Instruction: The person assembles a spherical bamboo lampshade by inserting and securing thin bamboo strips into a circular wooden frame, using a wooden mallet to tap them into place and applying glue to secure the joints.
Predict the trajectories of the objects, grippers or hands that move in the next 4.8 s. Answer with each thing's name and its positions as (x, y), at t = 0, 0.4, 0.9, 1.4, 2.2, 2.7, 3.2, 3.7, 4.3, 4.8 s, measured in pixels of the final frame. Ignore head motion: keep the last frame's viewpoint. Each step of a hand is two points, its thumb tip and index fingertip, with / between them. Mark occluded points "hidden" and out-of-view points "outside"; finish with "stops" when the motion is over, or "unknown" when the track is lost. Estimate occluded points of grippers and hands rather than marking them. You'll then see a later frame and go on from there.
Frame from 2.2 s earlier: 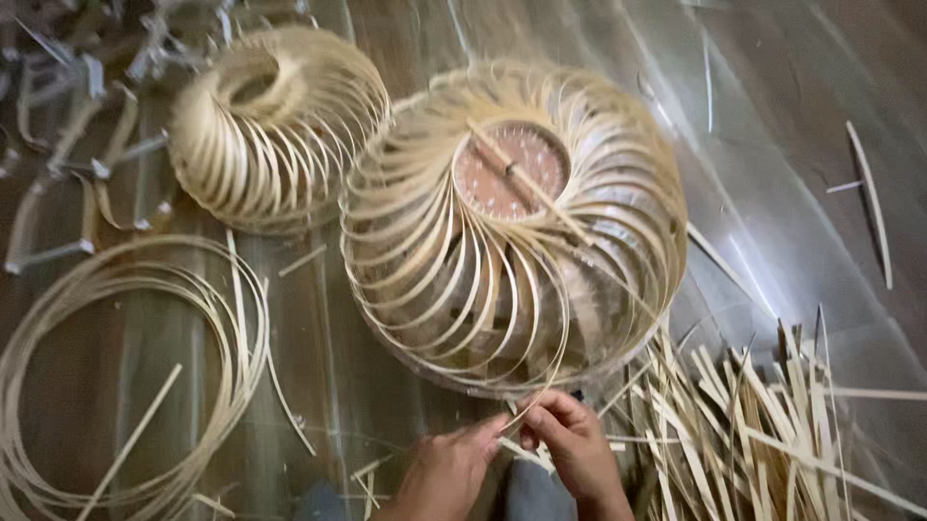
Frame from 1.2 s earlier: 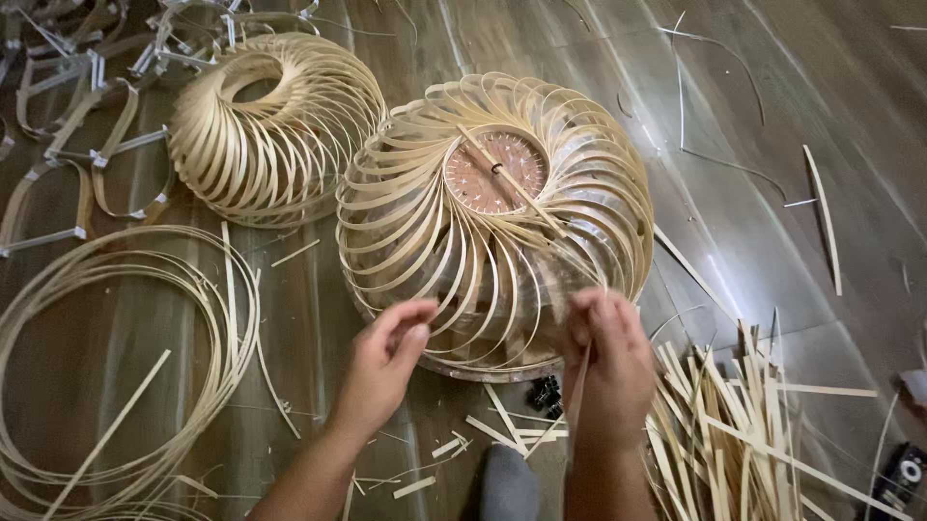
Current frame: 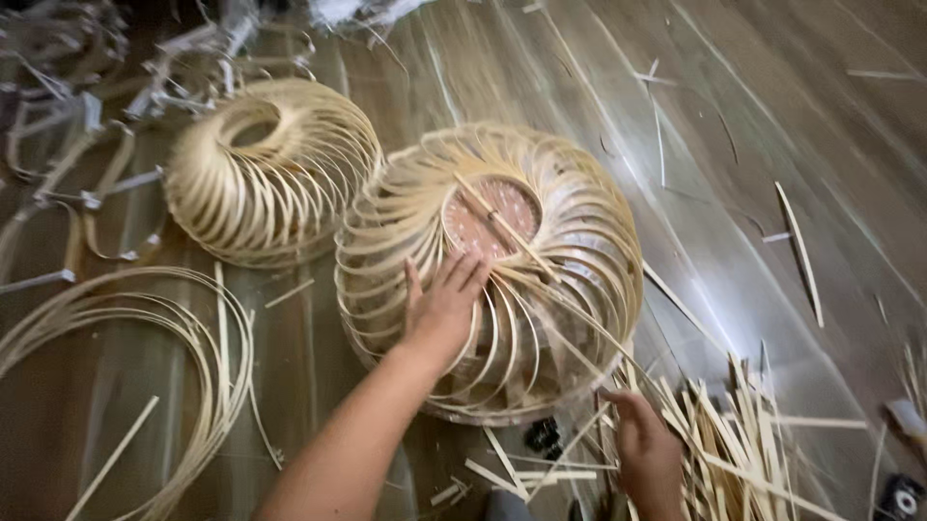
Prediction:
wooden-handled knife: hidden hidden hidden hidden (589, 509) (580, 499) (642, 501) (587, 416) (569, 399) (546, 389)
thin bamboo binding strip: (579, 431) (575, 306) (540, 318) (559, 413) (559, 413) (559, 413) (559, 413) (559, 413) hidden hidden
left hand: (459, 301)/(488, 256) (465, 302)/(496, 265) (468, 296)/(493, 261) (461, 296)/(485, 235) (466, 273)/(482, 228) (370, 411)/(363, 375) (397, 437)/(402, 414) (398, 441)/(403, 419) (406, 438)/(402, 412) (418, 412)/(407, 392)
right hand: (616, 408)/(614, 386) (640, 278)/(620, 278) (572, 220)/(561, 238) (635, 202)/(622, 200) outside (547, 515)/(559, 513) (620, 499)/(629, 488) (558, 417)/(573, 395) (535, 397)/(554, 380) (507, 387)/(524, 369)

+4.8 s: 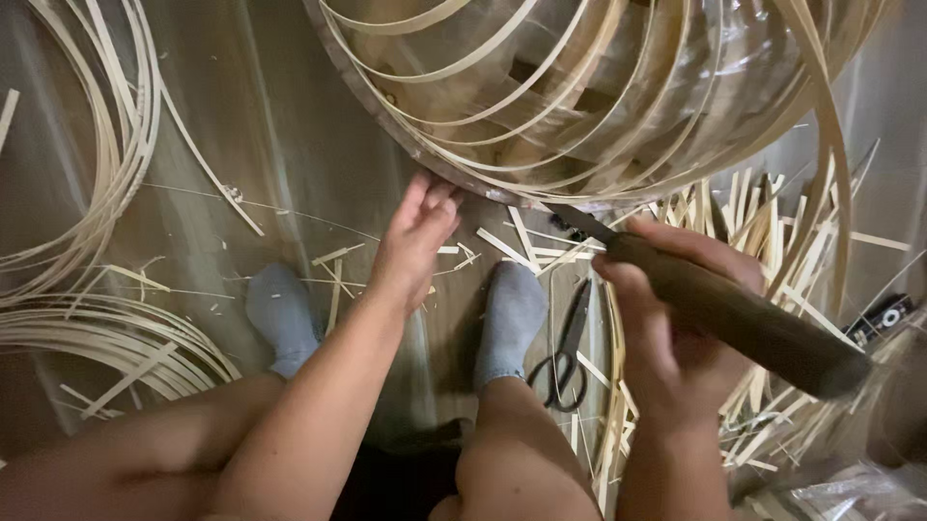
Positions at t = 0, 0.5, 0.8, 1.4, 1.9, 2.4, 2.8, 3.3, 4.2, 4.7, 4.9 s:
wooden-handled knife: (702, 297) (601, 239) (548, 251) (603, 245) (526, 164) (520, 157) (596, 218) (578, 116) (775, 278) (654, 260) (660, 236)
thin bamboo binding strip: hidden hidden hidden (677, 259) (663, 209) (679, 225) (700, 232) (791, 316) hidden hidden hidden
left hand: (445, 208)/(432, 171) (500, 283)/(514, 179) (629, 283)/(667, 266) (701, 267)/(742, 278) (624, 128)/(662, 118) (613, 121)/(652, 105) (698, 204)/(729, 190) (693, 121)/(707, 96) (423, 203)/(422, 133) (418, 200)/(432, 123) (423, 200)/(437, 122)
right hand: (621, 267)/(665, 242) (543, 231)/(577, 196) (705, 255)/(753, 230) (607, 304)/(616, 272) (588, 203)/(612, 199) (583, 201)/(598, 195) (585, 196)/(601, 177) (768, 261)/(835, 256) (708, 234)/(708, 224) (581, 231)/(624, 207) (581, 209)/(625, 182)

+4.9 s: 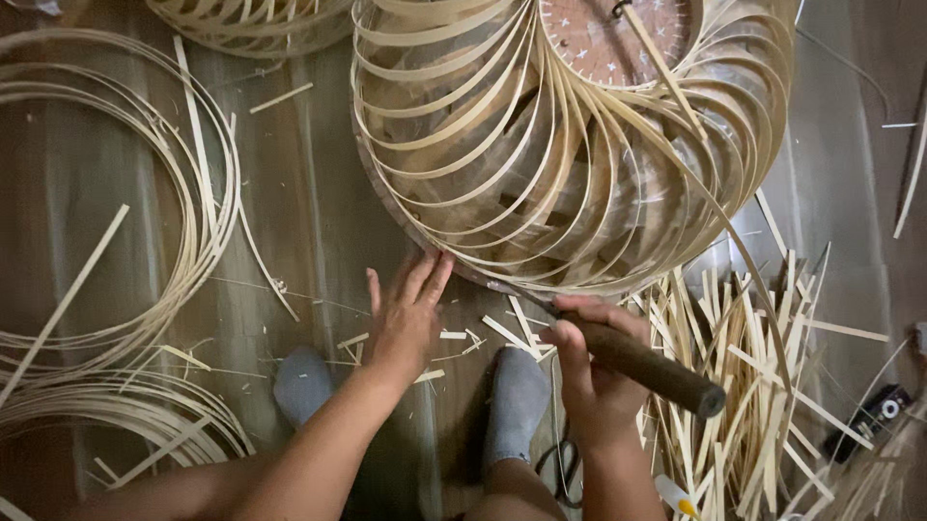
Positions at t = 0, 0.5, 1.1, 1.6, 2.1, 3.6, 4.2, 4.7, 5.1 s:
wooden-handled knife: (620, 349) (545, 315) (535, 344) (535, 306) (527, 292) (743, 405) (709, 386) (664, 366) (603, 377)
thin bamboo binding strip: hidden hidden (710, 423) (660, 339) (586, 300) hidden hidden (605, 325) (605, 325)
left hand: (436, 312)/(449, 255) (475, 285)/(488, 245) (585, 336)/(626, 334) (575, 270)/(622, 251) (569, 250)/(610, 228) (497, 303)/(516, 274) (487, 300)/(511, 279) (493, 300)/(522, 276) (496, 283)/(526, 265)
right hand: (562, 328)/(591, 309) (510, 295)/(521, 287) (700, 369)/(741, 359) (557, 309)/(556, 309) (536, 288)/(535, 285) (676, 363)/(701, 351) (654, 344)/(657, 349) (632, 387)/(644, 383) (590, 393)/(621, 387)

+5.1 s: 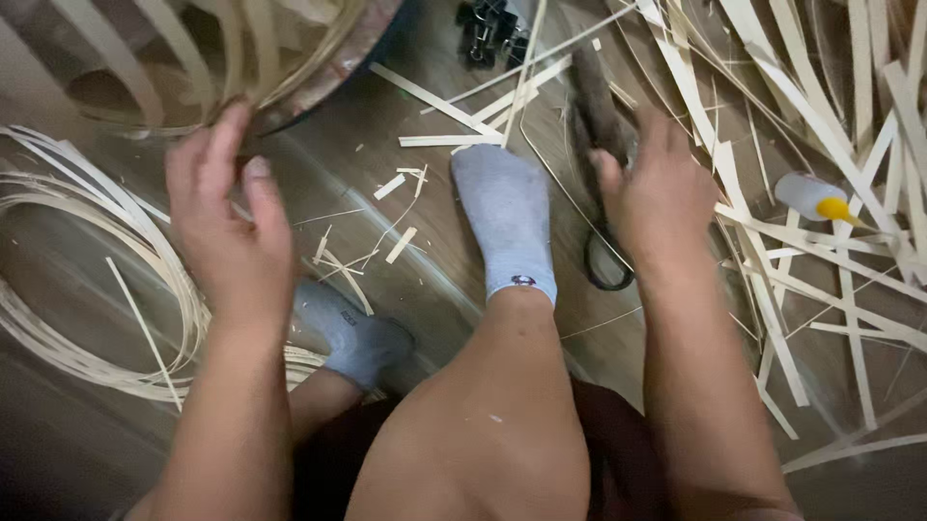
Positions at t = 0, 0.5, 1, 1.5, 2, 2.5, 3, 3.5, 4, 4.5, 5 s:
wooden-handled knife: (601, 123) (604, 142) stops
thin bamboo binding strip: (529, 65) (529, 65) outside outside outside outside (368, 44) (342, 81) (326, 88) (341, 79) (335, 70)
left hand: (250, 173)/(243, 120) (237, 164)/(238, 118) (252, 186)/(234, 129) (350, 159)/(340, 71) (351, 177)/(324, 76) (328, 188)/(293, 97) (313, 191)/(302, 114) (308, 193)/(253, 117) (287, 203)/(254, 135) (282, 208)/(236, 139) (283, 204)/(246, 127)
right hand: (594, 159)/(640, 115) (418, 135)/(417, 102) outside (365, 9)/(403, 23) outside outside (331, 73)/(306, 39) (307, 120)/(265, 97) (279, 124)/(219, 104) (273, 112)/(269, 112) (285, 109)/(270, 97)

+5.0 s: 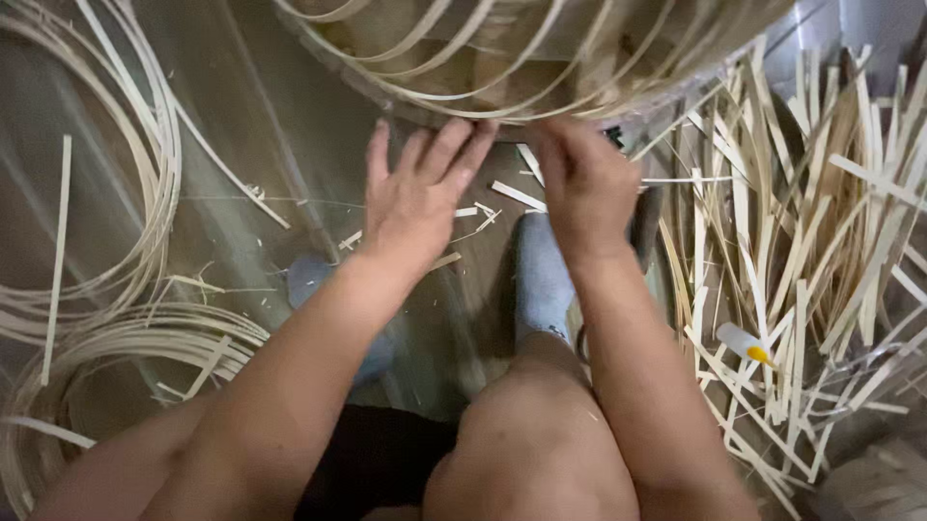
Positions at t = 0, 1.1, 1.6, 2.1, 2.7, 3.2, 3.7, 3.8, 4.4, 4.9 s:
wooden-handled knife: (642, 232) (642, 232) (642, 232) (647, 238) (653, 245) (660, 228) (158, 301) (157, 303) (208, 274) (337, 99)
thin bamboo binding strip: (550, 119) (511, 121) (517, 120) (531, 121) (624, 167) (624, 167) hidden hidden hidden hidden
left hand: (444, 182)/(489, 120) (415, 180)/(452, 124) (414, 168)/(450, 125) (410, 163)/(441, 121) (365, 193)/(375, 146) (445, 232)/(455, 196) (270, 268)/(204, 247) (275, 255)/(200, 232) (310, 227)/(277, 209) (378, 151)/(298, 56)
right hand: (539, 130)/(543, 119) (503, 137)/(507, 127) (503, 141)/(509, 120) (521, 135)/(524, 133) (628, 264)/(666, 246) (638, 250)/(667, 231) (502, 176)/(497, 147) (502, 171)/(497, 148) (513, 152)/(503, 145) (500, 157)/(468, 144)

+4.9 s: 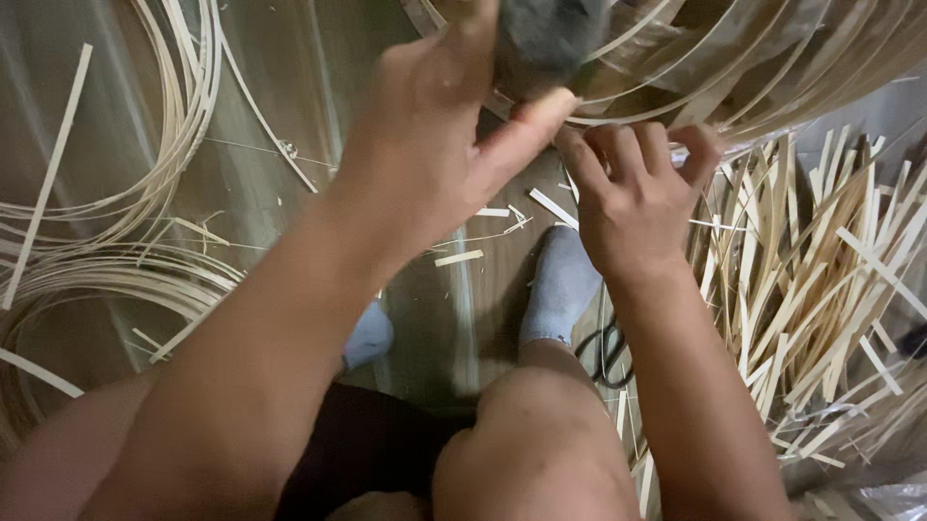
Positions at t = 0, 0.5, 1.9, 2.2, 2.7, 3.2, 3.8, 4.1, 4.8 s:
wooden-handled knife: (547, 41) (469, 55) (698, 122) (810, 222) (765, 237) (793, 225) (801, 220) (802, 214) (657, 275)
left hand: (552, 105)/outside (498, 104)/(481, 68) (586, 188)/(614, 80) (521, 137)/(541, 78) (504, 147)/(541, 103) (501, 139)/(535, 113) (495, 137)/(534, 109) (487, 135)/(534, 108) (485, 131)/(533, 106)
right hand: (596, 149)/(571, 128) (591, 156)/(568, 138) (621, 125)/(634, 87) (688, 177)/(709, 143) (688, 189)/(705, 166) (696, 173)/(703, 158) (700, 165)/(713, 147) (718, 164)/(720, 158) (594, 240)/(614, 219)

